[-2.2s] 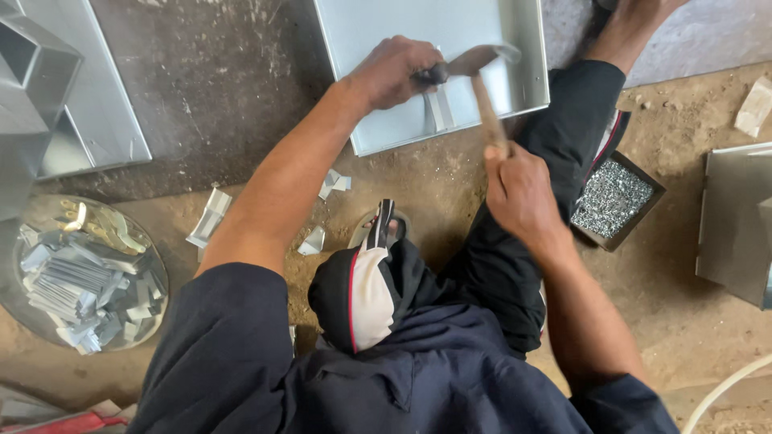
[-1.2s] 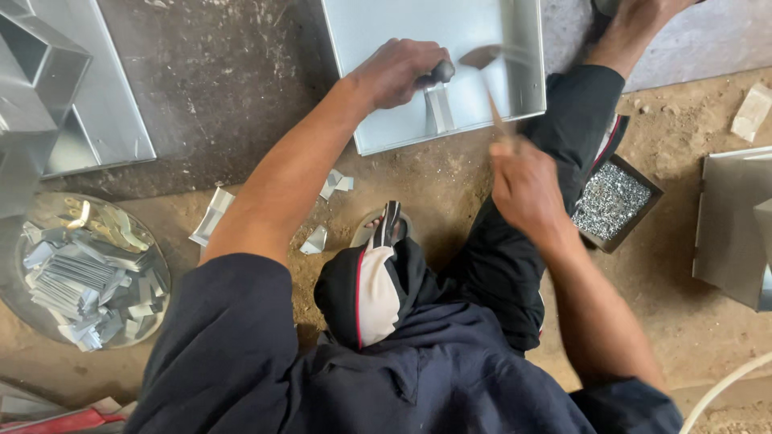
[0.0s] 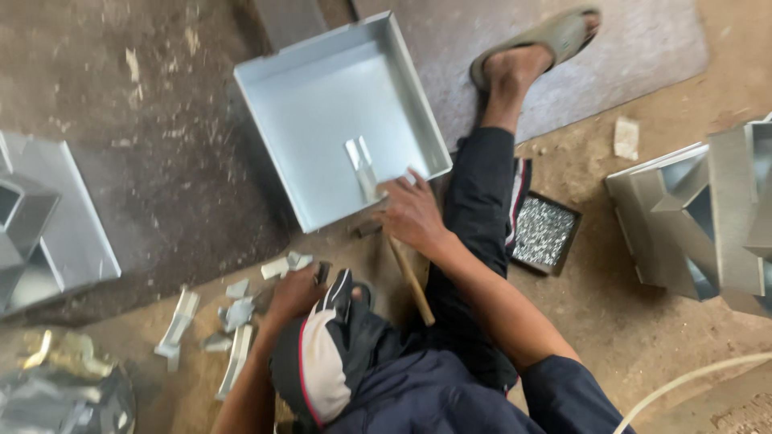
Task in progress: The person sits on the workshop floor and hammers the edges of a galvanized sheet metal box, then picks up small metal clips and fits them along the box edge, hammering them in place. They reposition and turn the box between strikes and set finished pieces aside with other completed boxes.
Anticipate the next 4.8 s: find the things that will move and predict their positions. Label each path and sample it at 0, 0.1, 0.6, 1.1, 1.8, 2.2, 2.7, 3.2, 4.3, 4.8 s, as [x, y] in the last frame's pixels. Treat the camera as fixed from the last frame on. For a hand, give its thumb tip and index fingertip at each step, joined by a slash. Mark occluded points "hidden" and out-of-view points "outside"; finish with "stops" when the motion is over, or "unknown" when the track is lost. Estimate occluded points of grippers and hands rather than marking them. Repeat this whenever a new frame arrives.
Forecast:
galvanized sheet metal box: [341, 121] [343, 120] [354, 164] [302, 92] [342, 159] [342, 159] [342, 159] [342, 159] [353, 158] [346, 156]
small sheet metal clip: hidden hidden hidden hidden hidden [241, 291] [265, 277] [337, 245] [346, 209] [348, 207]
left hand: [327, 284]/[315, 276] [329, 278]/[319, 273] [286, 189]/[260, 153] [238, 126]/[247, 121] [212, 212]/[196, 203] [315, 283]/[308, 274] [256, 286]/[259, 270] [349, 253]/[338, 233] [293, 179]/[264, 168] [293, 179]/[264, 168]
right hand: [384, 215]/[391, 210] [380, 201]/[386, 203] [364, 201]/[407, 197] [445, 154]/[467, 130] [419, 237]/[424, 221] [410, 242]/[412, 235] [411, 247]/[413, 245] [369, 234]/[356, 250] [353, 217]/[357, 202] [346, 232]/[371, 209]

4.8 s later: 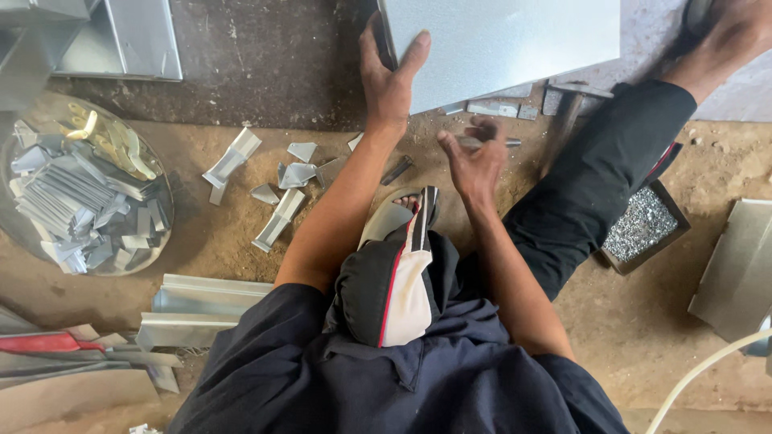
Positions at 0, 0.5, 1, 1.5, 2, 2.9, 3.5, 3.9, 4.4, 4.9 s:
galvanized sheet metal box: [501, 42] [498, 44] [496, 48] [501, 3] outside [536, 8] [548, 5] [550, 3] [546, 5] [543, 8]
slim hammer with dark handle: [564, 123] [564, 123] [564, 123] [564, 123] [570, 121] [539, 119] [522, 101] [537, 110] [533, 107] [525, 96]
small sheet metal clip: [454, 107] [453, 110] [459, 109] [478, 81] [504, 71] stops
left hand: [424, 45]/[386, 12] [420, 45]/[385, 12] [419, 48]/[382, 14] outside [449, 68]/[472, 43] [463, 84]/[491, 76] [476, 81]/[501, 73] [472, 84]/[499, 79] [472, 80]/[496, 78] [465, 78]/[499, 76]
right hand: [440, 135]/[476, 120] [451, 116]/[448, 98] [443, 108]/[440, 117] [475, 84]/[473, 113] [546, 146]/[552, 144] [514, 152]/[502, 171] [514, 134]/[507, 152] [513, 136]/[504, 150] [511, 134]/[503, 146] [508, 130]/[501, 157]

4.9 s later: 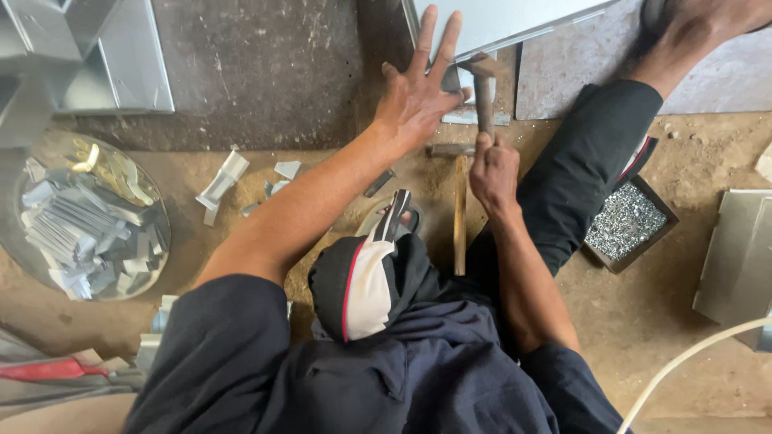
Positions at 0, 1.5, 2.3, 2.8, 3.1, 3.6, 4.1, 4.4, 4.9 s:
galvanized sheet metal box: [501, 22] [472, 42] [474, 28] [473, 32] [478, 29] [485, 23] [480, 37] stops
hammer with light wooden handle: [460, 203] [460, 203] [460, 203] [460, 203] [460, 203] [471, 179] [509, 136] [500, 135] [529, 141]
slim hammer with dark handle: [485, 102] [509, 129] stops
left hand: [436, 92]/[469, 87] [450, 83]/[486, 37] [468, 103]/[492, 35] [469, 99]/[489, 36] [469, 102]/[493, 35] [457, 95]/[489, 55] [456, 77]/[460, 72] stops
right hand: [484, 138]/[483, 164] [644, 233]/[637, 232] [477, 110]/[479, 102] [475, 99]/[476, 92] [473, 115]/[479, 104] [456, 194]/[461, 195] [504, 166]/[497, 191] [499, 170]/[497, 198] [512, 175]/[501, 197]

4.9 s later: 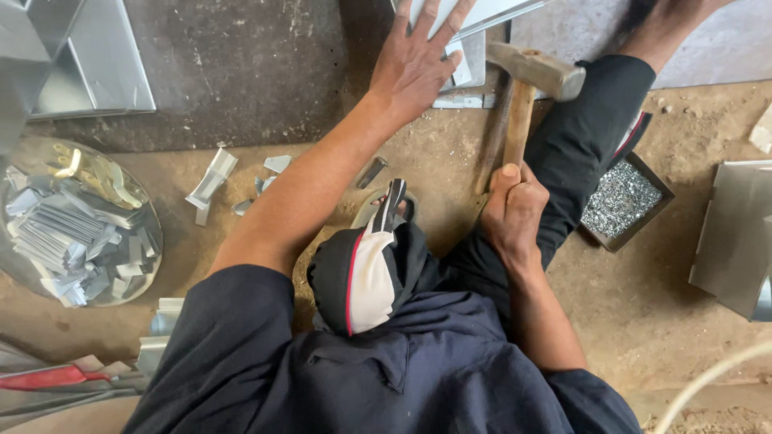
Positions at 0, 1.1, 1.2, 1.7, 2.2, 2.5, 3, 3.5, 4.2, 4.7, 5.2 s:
galvanized sheet metal box: [464, 14] outside outside outside [468, 16] [468, 16] [468, 16] [468, 16] [468, 16] [468, 5] [468, 6]
hammer with light wooden handle: [520, 123] [465, 170] [462, 169] [458, 164] [461, 176] [463, 188] stops
small sheet metal clip: hidden hidden hidden hidden [342, 152] [351, 152] [383, 160] [422, 164] [468, 148] [546, 67] [534, 61]
small sheet metal clip: hidden hidden hidden hidden [327, 150] [338, 145] [386, 131] [370, 141] [372, 137] stops
left hand: [448, 63]/[451, 56] [453, 92]/[471, 58] [456, 82]/[467, 61] [439, 24]/[457, 5] [296, 127]/[287, 104] [350, 161]/[356, 142] [370, 142]/[370, 123] [368, 144]/[351, 109] [399, 105]/[383, 70] [412, 23]/outside [411, 28]/outside
right hand: [505, 158]/[495, 181] [458, 182]/[456, 201] [445, 180]/[448, 197] [443, 183]/[451, 200] [453, 183]/[466, 170] [468, 181]/[483, 161] [416, 162]/[409, 154] [419, 172]/[419, 154] [470, 144]/[472, 155] [538, 77]/[559, 67] [520, 66]/[550, 55]

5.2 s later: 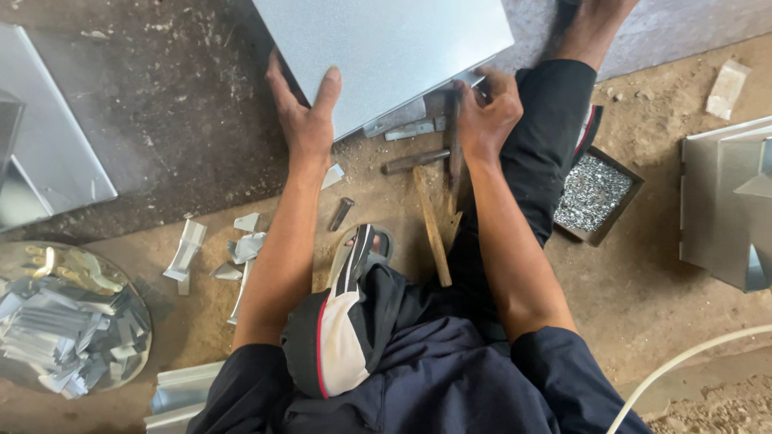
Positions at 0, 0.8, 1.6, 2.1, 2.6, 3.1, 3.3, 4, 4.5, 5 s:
galvanized sheet metal box: [384, 51] [383, 46] [318, 56] [332, 63] [330, 60] [333, 62] [332, 56] [336, 63] [339, 60] [344, 65]
slim hammer with dark handle: [456, 151] [456, 151] [456, 151] [454, 122] [466, 142] [471, 131] [471, 131] [462, 141] [442, 135] [431, 135]
small sheet metal clip: [468, 81] [469, 75] [398, 100] [407, 101] [407, 101] [407, 101] [403, 95] [406, 107] stops
left hand: [336, 78]/[279, 46] [335, 79]/[277, 47] [264, 68]/[204, 25] [390, 114]/[399, 101] [379, 114]/[409, 97] [383, 108]/[396, 85] [389, 106]/[400, 86] [401, 113]/[412, 96] [401, 116]/[413, 101] [405, 114]/[402, 103]
right hand: [458, 86]/[483, 70] [454, 72]/[466, 79] [400, 91]/[410, 104] [442, 143]/[459, 147] [459, 165]/[461, 184] [410, 125]/[431, 113] [407, 98]/[409, 113] [450, 156]/[463, 156] [443, 165]/[434, 195] [430, 164]/[428, 181]

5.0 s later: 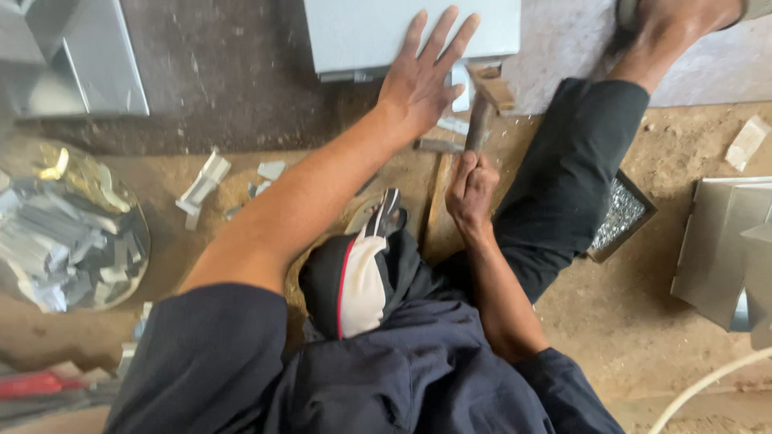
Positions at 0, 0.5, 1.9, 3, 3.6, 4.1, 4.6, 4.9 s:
galvanized sheet metal box: [413, 33] [414, 37] [416, 18] [373, 34] [394, 37] [395, 35] [397, 30] [396, 27]
slim hammer with dark handle: [480, 118] [480, 121] [508, 143] stops
left hand: [457, 95]/[454, 85] [453, 95]/[439, 89] [447, 82]/[469, 72] [426, 98]/[470, 57] [444, 98]/[488, 37] [452, 90]/[489, 30] [453, 90]/[491, 31] [447, 91]/[487, 37]
right hand: [467, 150]/[459, 168] [463, 147]/[459, 172] [512, 149]/[534, 144] [583, 225]/[585, 229] [498, 155]/[500, 149] [460, 115]/[459, 110] [458, 95]/[462, 85] [432, 180]/[448, 179]

